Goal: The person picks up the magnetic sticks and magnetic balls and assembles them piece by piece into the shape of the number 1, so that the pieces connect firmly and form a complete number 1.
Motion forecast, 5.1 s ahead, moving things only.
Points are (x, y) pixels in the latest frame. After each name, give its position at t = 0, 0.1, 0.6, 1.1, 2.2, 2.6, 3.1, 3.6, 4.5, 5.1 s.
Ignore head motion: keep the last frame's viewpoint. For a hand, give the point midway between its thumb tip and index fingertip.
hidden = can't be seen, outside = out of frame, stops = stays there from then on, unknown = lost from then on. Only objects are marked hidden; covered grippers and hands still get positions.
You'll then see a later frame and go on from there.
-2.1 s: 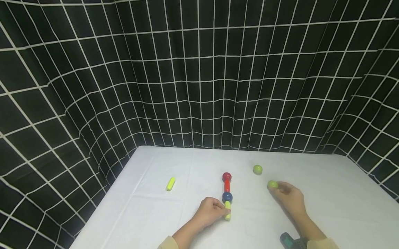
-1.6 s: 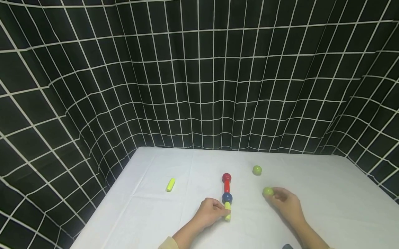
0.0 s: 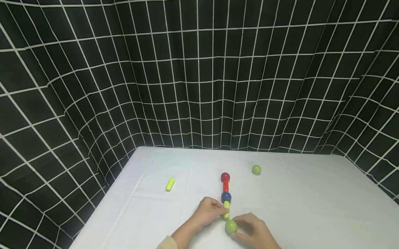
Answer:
left hand: (231, 212) (231, 211) (231, 211) (231, 212) (214, 204) (200, 199) (184, 191) (173, 183) (174, 183) (174, 186)

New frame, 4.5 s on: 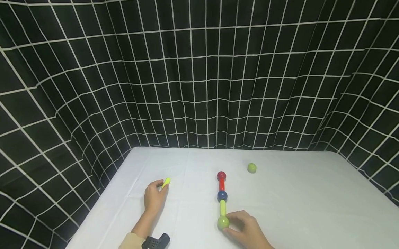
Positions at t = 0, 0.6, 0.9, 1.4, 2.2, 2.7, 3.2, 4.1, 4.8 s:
green magnetic ball: (223, 223) (223, 222) (223, 222) (223, 222) (222, 209) (221, 204) stops
yellow-green magnetic stick: (166, 183) (167, 184) (164, 182) (170, 184) (184, 192) (197, 198) (207, 208) (216, 214) (216, 214)
red, blue and yellow magnetic ball-and-stick chain: (222, 195) (222, 195) (222, 195) (222, 195) (221, 185) (220, 181) stops
left hand: (169, 183) (170, 186) (168, 184) (173, 186) (190, 192) (202, 199) (213, 210) (221, 214) (222, 214)
right hand: (226, 224) (226, 225) (226, 225) (227, 224) (225, 210) (225, 205) (224, 201) stops

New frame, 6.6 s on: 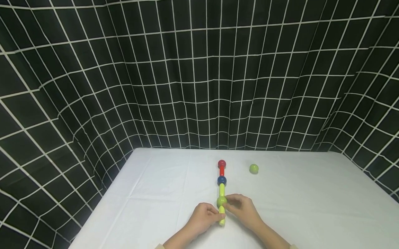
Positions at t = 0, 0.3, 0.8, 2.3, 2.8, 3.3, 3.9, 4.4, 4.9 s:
green magnetic ball: (254, 169) (254, 169) (254, 169) (254, 169) (253, 169) (253, 168) (250, 176) (245, 184) (241, 195)
right hand: (226, 201) (226, 201) (235, 194) (261, 173) (259, 170) (259, 167) (255, 175) (250, 183) (245, 194)

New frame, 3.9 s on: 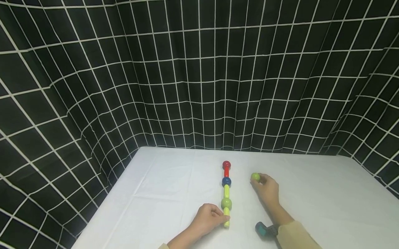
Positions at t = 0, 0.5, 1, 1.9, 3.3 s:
green magnetic ball: (256, 178) (251, 186) (247, 197) (239, 220) (224, 234)
right hand: (261, 177) (255, 185) (250, 196) (242, 220) (224, 235)

